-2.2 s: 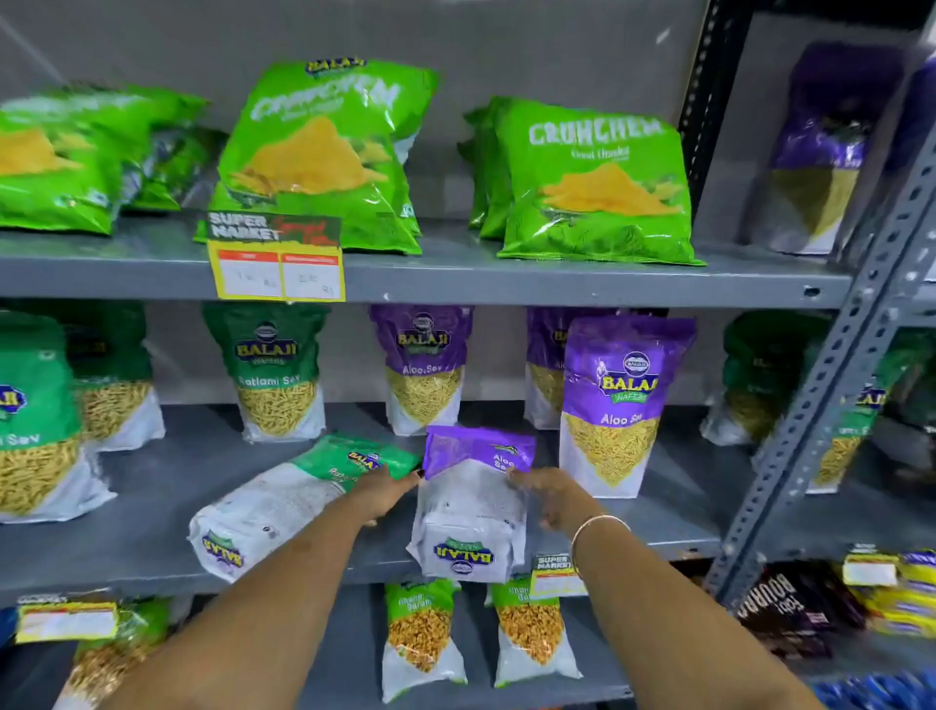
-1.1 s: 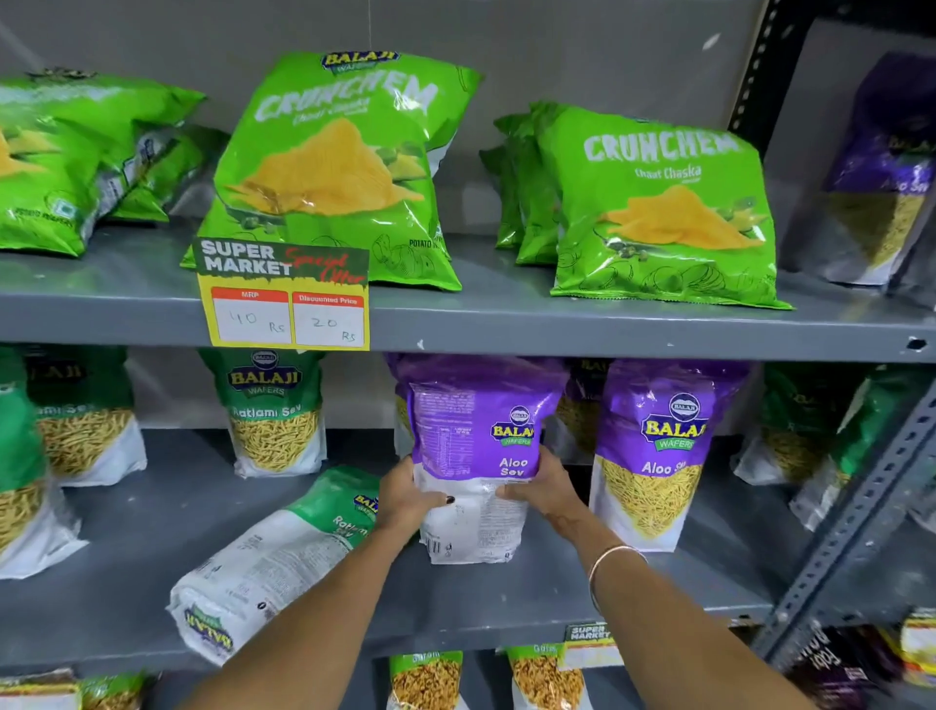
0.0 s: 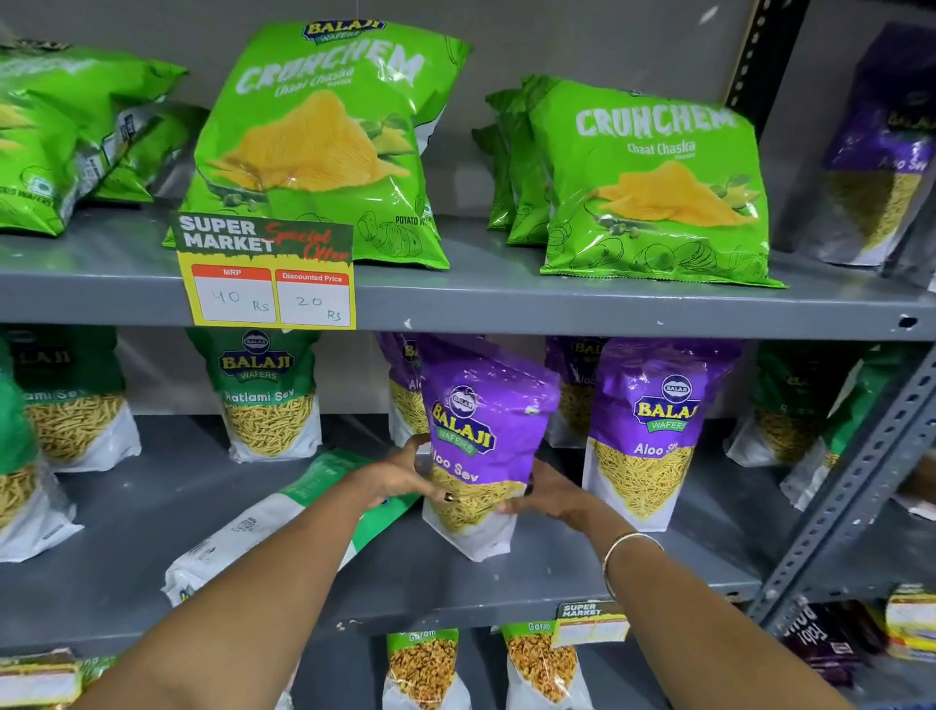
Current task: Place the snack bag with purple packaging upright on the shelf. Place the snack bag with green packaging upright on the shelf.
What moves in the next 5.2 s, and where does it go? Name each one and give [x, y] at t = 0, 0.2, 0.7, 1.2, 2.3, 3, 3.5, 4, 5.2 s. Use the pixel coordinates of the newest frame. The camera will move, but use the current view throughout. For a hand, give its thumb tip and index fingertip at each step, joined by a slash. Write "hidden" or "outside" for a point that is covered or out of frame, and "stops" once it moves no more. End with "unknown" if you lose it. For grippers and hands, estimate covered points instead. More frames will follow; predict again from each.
green Ratlami Sev snack bag: [285, 524] [285, 524] [285, 524] [309, 544] [224, 450] [213, 447] [210, 450] [234, 442] [210, 438]
left hand: [442, 501]/[430, 443] [433, 493]/[418, 454] [445, 498]/[432, 461] [358, 473]/[353, 464] [195, 519]/[198, 471] [172, 514]/[187, 479] [208, 513]/[199, 441] [203, 506]/[201, 468] outside
right hand: [503, 516]/[500, 469] [515, 497]/[511, 459] [495, 491]/[497, 461] unknown

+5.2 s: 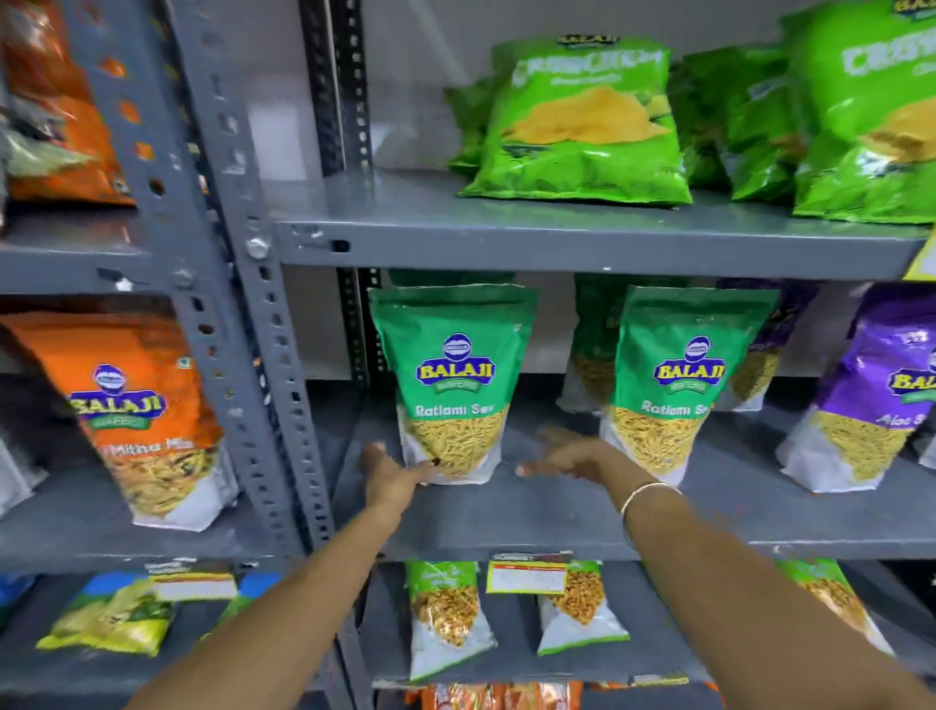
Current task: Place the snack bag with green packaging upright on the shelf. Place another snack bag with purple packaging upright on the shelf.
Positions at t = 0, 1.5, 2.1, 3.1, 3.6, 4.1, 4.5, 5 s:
green Ratlami Sev snack bag: [676, 384] [676, 384] [676, 384] [690, 415] [688, 421] [680, 424] stops
green Ratlami Sev snack bag: [453, 384] [457, 424] [446, 426] stops
left hand: [431, 468]/[392, 455] [438, 515]/[415, 464] [540, 522]/[502, 526] [663, 494]/[620, 461] [668, 501]/[625, 469] [673, 470]/[604, 433] [877, 484]/[841, 429] [875, 465]/[790, 430]
right hand: [518, 472]/[533, 445] [470, 502]/[492, 451] [657, 487]/[673, 491] [702, 493]/[692, 447] [705, 502]/[698, 453] [730, 496]/[741, 442] [861, 471]/[907, 474] [881, 465]/[850, 428]

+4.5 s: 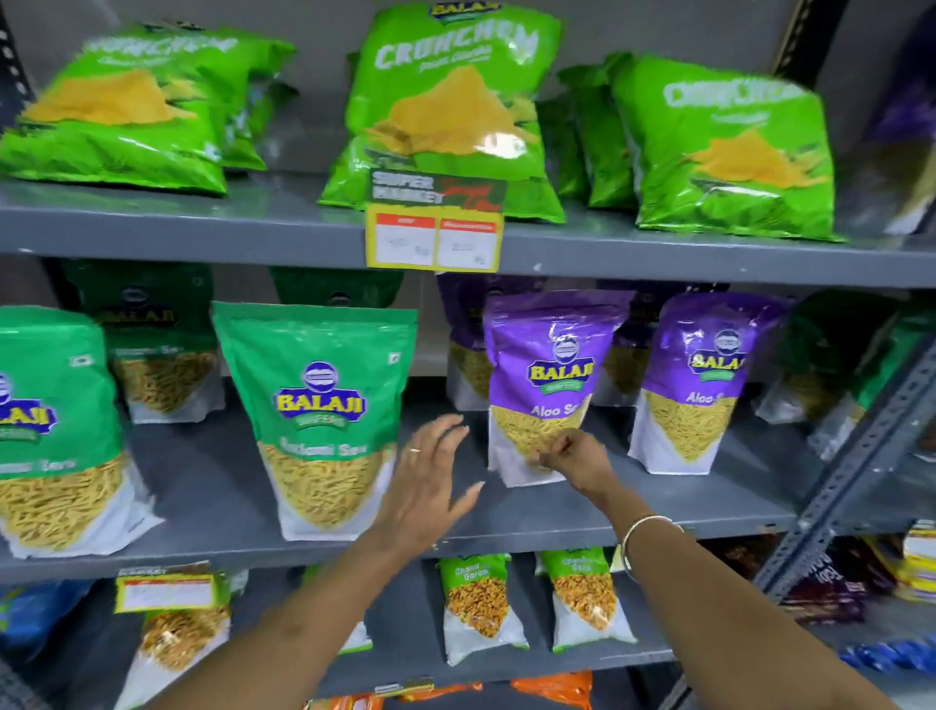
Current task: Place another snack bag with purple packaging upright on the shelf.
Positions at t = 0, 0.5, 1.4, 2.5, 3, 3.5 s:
purple Aloo Sev snack bag: [547, 386] [540, 386] [559, 418] stops
purple Aloo Sev snack bag: [699, 381] [699, 381] [699, 381] [699, 381] [690, 386] [732, 414]
left hand: [484, 476]/[459, 422] [542, 458]/[495, 426] [545, 496]/[504, 459] [698, 473]/[666, 421] [677, 462]/[648, 438] [723, 489]/[672, 464]
right hand: [533, 464]/[558, 465] [562, 458]/[556, 423] [574, 490]/[575, 448] [733, 450]/[747, 425] [706, 460]/[699, 435] [751, 490]/[737, 456]

